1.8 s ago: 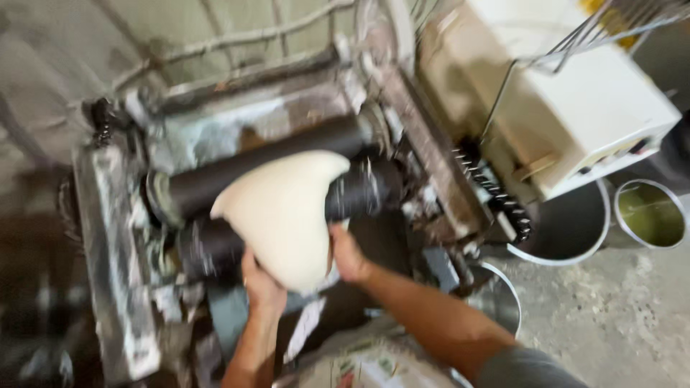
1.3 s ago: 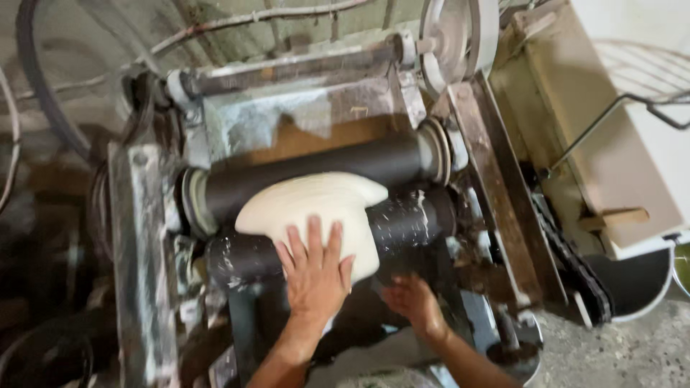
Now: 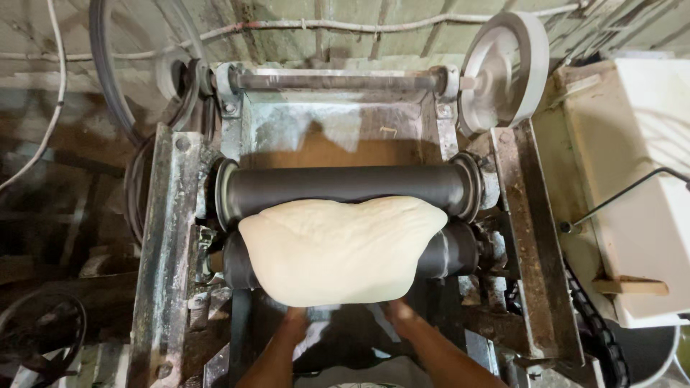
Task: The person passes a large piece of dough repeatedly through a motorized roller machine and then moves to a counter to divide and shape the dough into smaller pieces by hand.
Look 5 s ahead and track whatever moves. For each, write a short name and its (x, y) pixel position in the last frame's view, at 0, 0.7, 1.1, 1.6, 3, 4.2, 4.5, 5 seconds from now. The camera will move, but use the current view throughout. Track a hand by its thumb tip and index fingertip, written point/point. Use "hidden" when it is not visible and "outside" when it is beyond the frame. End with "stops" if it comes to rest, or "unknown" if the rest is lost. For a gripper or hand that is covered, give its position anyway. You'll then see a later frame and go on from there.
large piece of pale dough: (340, 250) (349, 244) (346, 248) (346, 249) (345, 240) (346, 263) (347, 273) (349, 230)
left hand: (308, 280)/(323, 291) (272, 314)/(286, 305) (310, 261)/(329, 261) (298, 285)/(314, 293) (281, 271)/(284, 268) (301, 282)/(313, 288) (302, 296)/(304, 294) (320, 320)/(295, 295)
right hand: (388, 279)/(378, 275) (403, 279)/(390, 279) (374, 260)/(364, 263) (386, 276)/(376, 280) (400, 263)/(402, 255) (395, 290)/(378, 289) (407, 289)/(398, 277) (387, 309)/(400, 292)

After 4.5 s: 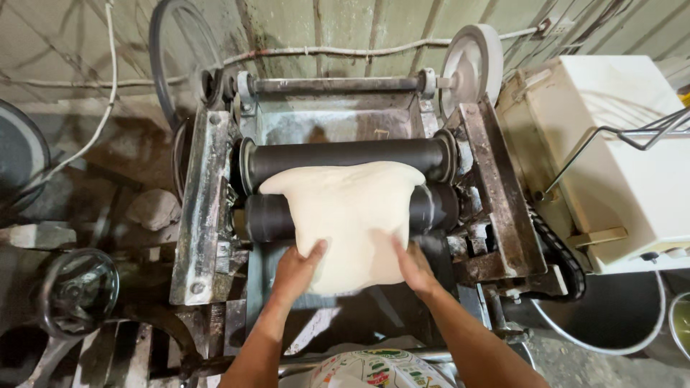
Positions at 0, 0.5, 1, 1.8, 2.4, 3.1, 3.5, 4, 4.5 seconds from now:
large piece of pale dough: (347, 223) (349, 201) (344, 203) (342, 207) (338, 217) (350, 217) (365, 212) stops
left hand: (310, 235)/(311, 243) (325, 274)/(303, 258) (348, 240)/(347, 230) (311, 275)/(296, 265) (319, 237)/(324, 232) (325, 240)/(326, 234) (327, 245)/(339, 239) (354, 256)/(348, 239) (355, 229)/(349, 220)
right hand: (398, 234)/(392, 232) (384, 265)/(396, 257) (380, 226)/(360, 225) (417, 254)/(406, 258) (377, 236)/(368, 238) (383, 234)/(370, 230) (384, 250)/(376, 244) (369, 269)/(362, 256) (354, 255)/(350, 245)

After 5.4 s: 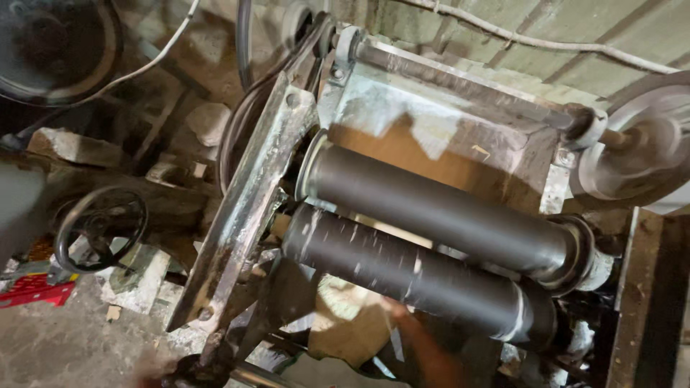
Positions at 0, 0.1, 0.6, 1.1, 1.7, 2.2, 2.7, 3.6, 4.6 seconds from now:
large piece of pale dough: (351, 315) (353, 314) (354, 316) (359, 318) (411, 310) (392, 271) (397, 265) (396, 271) (410, 296)
left hand: (224, 338)/(214, 325) (220, 338)/(211, 325) (204, 327)/(198, 314) (222, 341)/(220, 326) (435, 327)/(437, 337) (373, 354)/(370, 354) (362, 276)/(363, 269) (380, 251)/(393, 259) (353, 283)/(384, 286)
right hand: (385, 298)/(392, 285) (372, 313)/(379, 296) (380, 318)/(393, 298) (383, 318)/(394, 301) (477, 367)/(465, 344) (416, 280)/(409, 275) (417, 288)/(413, 276) (403, 270)/(392, 269) (457, 334)/(430, 308)

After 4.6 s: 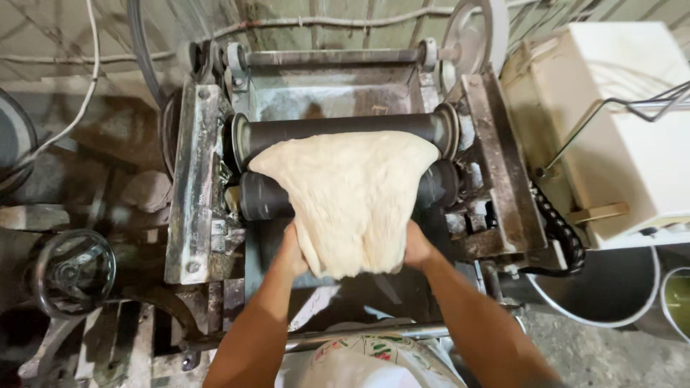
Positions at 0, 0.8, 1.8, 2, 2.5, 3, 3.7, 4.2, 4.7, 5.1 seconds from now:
large piece of pale dough: (347, 199) (342, 206) (341, 194) (345, 181) (331, 214) (346, 186) (324, 205) (337, 186) (336, 205) (345, 191)
left hand: (299, 206)/(327, 204) (289, 253)/(278, 223) (305, 201)/(320, 197) (294, 201)/(315, 194) (306, 232)/(316, 239) (315, 194)/(331, 186) (303, 241)/(311, 247) (316, 211)/(325, 202) (302, 229)/(319, 242) (315, 197)/(334, 198)
right hand: (388, 207)/(368, 206) (401, 247)/(404, 219) (386, 205)/(367, 203) (419, 197)/(400, 192) (376, 233)/(367, 238) (391, 203)/(372, 202) (391, 233)/(379, 241) (375, 211)/(362, 209) (386, 240)/(379, 245) (371, 207)/(361, 208)

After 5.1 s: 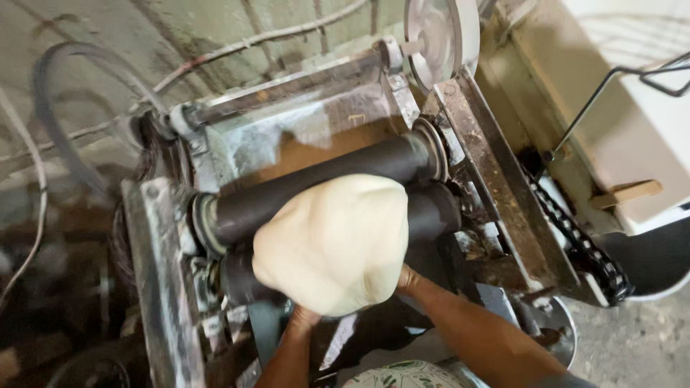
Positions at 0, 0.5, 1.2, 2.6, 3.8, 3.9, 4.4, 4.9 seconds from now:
large piece of pale dough: (334, 244) (336, 274) (339, 245) (334, 246) (341, 239) (340, 239) (331, 250) (343, 240)
left hand: (303, 265)/(325, 254) (277, 325)/(302, 293) (296, 263)/(314, 257) (297, 275)/(314, 260) (305, 257)/(322, 246) (309, 269)/(325, 256) (263, 327)/(280, 293) (289, 260)/(312, 254)
right hand: (367, 254)/(357, 254) (413, 268)/(372, 271) (389, 246)/(379, 253) (379, 251)/(363, 249) (379, 243)/(370, 240) (381, 248)/(369, 244) (438, 259)/(406, 253) (385, 245)/(377, 251)

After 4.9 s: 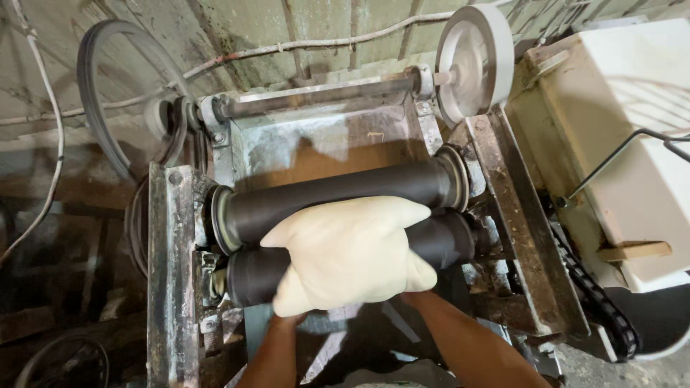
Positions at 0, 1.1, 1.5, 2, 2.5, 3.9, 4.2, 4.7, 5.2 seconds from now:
left hand: (294, 264)/(316, 262) (298, 294)/(317, 300) (311, 275)/(330, 262) (273, 320)/(297, 292) (298, 260)/(318, 254) (307, 260)/(325, 252) (301, 290)/(319, 271) (307, 313)/(313, 310) (316, 276)/(329, 264)
right hand: (389, 264)/(379, 267) (402, 271)/(390, 284) (385, 260)/(368, 261) (448, 288)/(421, 277) (380, 255)/(369, 258) (375, 251)/(362, 251) (391, 274)/(377, 266) (418, 295)/(418, 282) (384, 259)/(371, 257)

